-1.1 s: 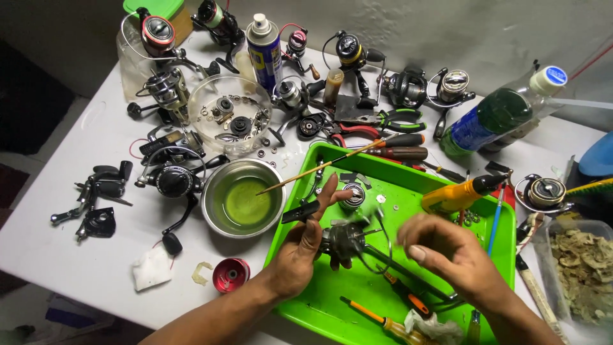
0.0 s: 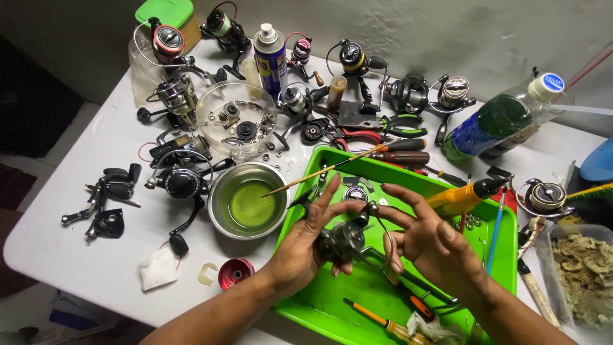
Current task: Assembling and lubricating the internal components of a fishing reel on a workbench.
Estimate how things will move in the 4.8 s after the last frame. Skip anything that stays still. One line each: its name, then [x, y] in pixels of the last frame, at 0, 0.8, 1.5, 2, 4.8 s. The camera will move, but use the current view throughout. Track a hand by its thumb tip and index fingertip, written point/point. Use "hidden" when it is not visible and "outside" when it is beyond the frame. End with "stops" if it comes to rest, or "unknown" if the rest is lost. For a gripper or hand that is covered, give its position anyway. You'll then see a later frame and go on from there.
dark spinning reel body with wire bail: [342, 240] [347, 242] [361, 274] [369, 284] [348, 261]
left hand: [316, 206]/[337, 176] [317, 217]/[342, 181] [348, 251]/[375, 216] [351, 258]/[382, 232] [319, 224]/[361, 211]
right hand: [440, 229]/[383, 190] [395, 269]/[392, 260] [383, 301]/[390, 291] [407, 301]/[407, 287] unknown

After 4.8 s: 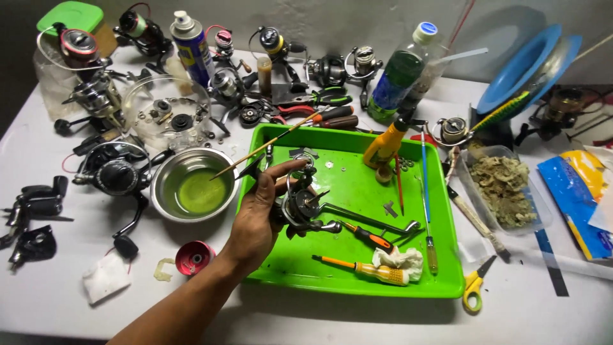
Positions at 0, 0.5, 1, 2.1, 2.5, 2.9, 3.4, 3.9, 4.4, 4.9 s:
dark spinning reel body with wire bail: [300, 206] [295, 198] [301, 203] [323, 226] [315, 212] [314, 213] [299, 188] [310, 199] [317, 204] [297, 188]
long straight steel wrench: hidden [390, 191] [543, 243] [462, 203] stops
left hand: [265, 174]/[303, 161] [260, 172]/[297, 161] [268, 174]/[305, 164] [312, 212]/[329, 180] [302, 213]/[311, 177] [281, 187]/[317, 174] [262, 182]/[255, 141] [273, 191]/[273, 147] [287, 195]/[292, 151] [269, 176]/[259, 141]

